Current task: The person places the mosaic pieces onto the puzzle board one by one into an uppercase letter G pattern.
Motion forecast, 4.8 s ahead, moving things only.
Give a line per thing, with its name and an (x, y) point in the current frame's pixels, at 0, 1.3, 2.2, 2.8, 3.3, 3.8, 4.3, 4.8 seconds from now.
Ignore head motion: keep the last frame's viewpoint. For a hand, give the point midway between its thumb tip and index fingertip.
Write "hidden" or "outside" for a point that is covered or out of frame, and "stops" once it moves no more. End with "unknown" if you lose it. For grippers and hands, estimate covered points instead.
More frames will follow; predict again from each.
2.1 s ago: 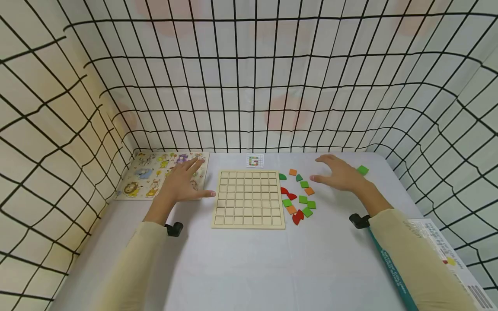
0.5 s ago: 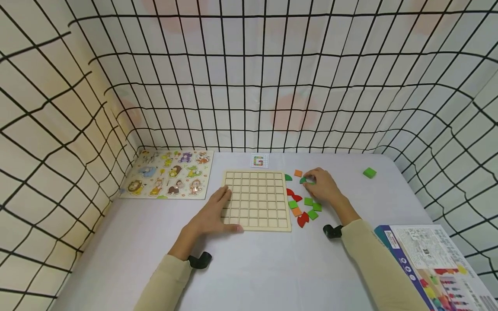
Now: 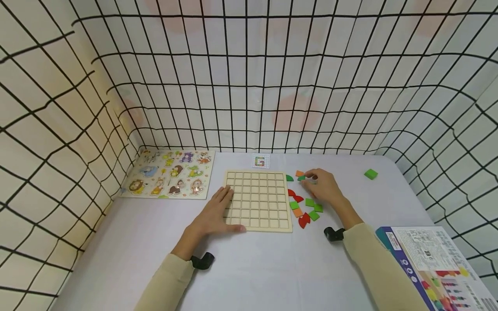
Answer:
dark green quarter-circle tile: (302, 178) (244, 181) (239, 182) stops
right hand: (306, 179) (249, 181) (244, 180) (262, 180) (297, 180) (312, 186) stops

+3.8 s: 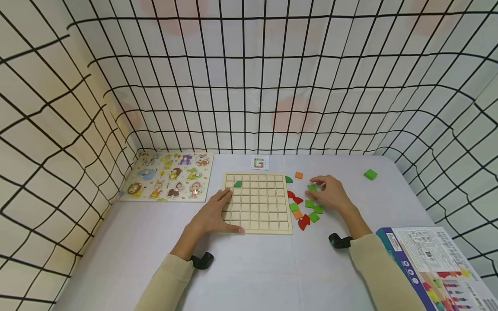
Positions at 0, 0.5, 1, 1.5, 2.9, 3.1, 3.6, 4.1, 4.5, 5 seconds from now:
light green square tile: (312, 187) (312, 189) (309, 186) (295, 182) (247, 182) stops
right hand: (311, 187) (315, 189) (313, 188) (298, 184) (251, 183) (250, 183) (249, 183) (255, 181) (274, 179) (292, 179)

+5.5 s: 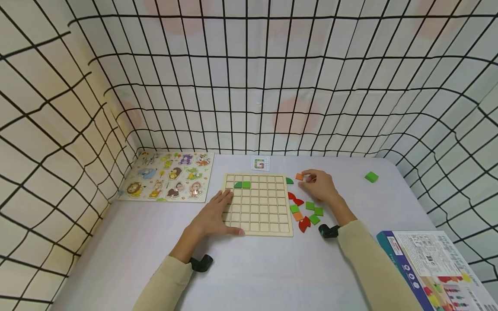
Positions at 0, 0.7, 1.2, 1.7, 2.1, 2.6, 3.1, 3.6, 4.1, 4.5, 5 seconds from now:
orange square tile: (299, 176) (299, 178) (294, 178) (278, 181) (263, 183) (257, 184) stops
right hand: (304, 178) (305, 178) (298, 179) (282, 182) (267, 184) (262, 183) (260, 184) (269, 181) (288, 179) (292, 180) (293, 182)

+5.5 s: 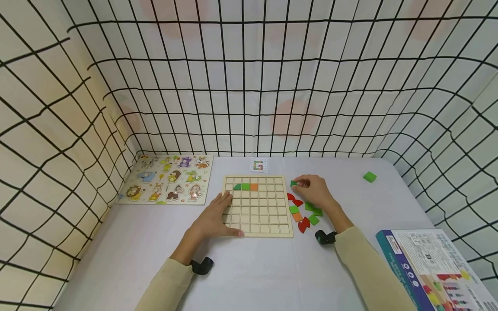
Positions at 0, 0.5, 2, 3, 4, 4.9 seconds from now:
dark green quarter-circle tile: (293, 183) (287, 183) (262, 186) stops
light green square tile: (309, 206) (309, 206) (309, 206) hidden (309, 206) (300, 199)
right hand: (296, 185) (290, 185) (264, 187) (288, 190) (312, 206) (303, 201)

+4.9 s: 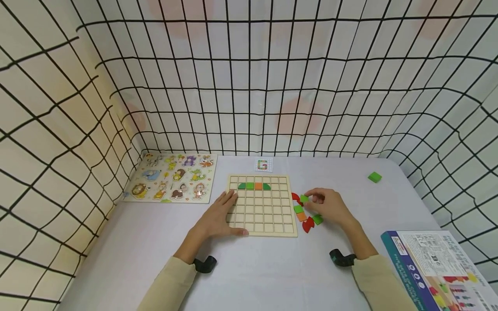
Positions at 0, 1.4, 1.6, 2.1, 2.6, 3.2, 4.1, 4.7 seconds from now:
light green square tile: (304, 199) (247, 192) (244, 191) stops
right hand: (308, 200) (250, 192) (246, 192) (245, 192) (246, 192) (272, 192) (319, 197) (328, 198)

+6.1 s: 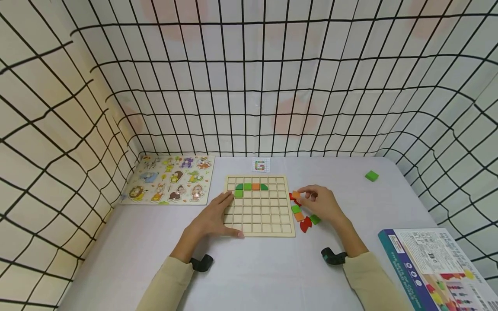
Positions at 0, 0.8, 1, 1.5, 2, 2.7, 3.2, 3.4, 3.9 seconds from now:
orange square tile: (296, 195) (256, 201) (250, 201) (240, 200) stops
right hand: (301, 196) (261, 202) (254, 202) (245, 200) (243, 201) (253, 199) (280, 198) (292, 200) (315, 204)

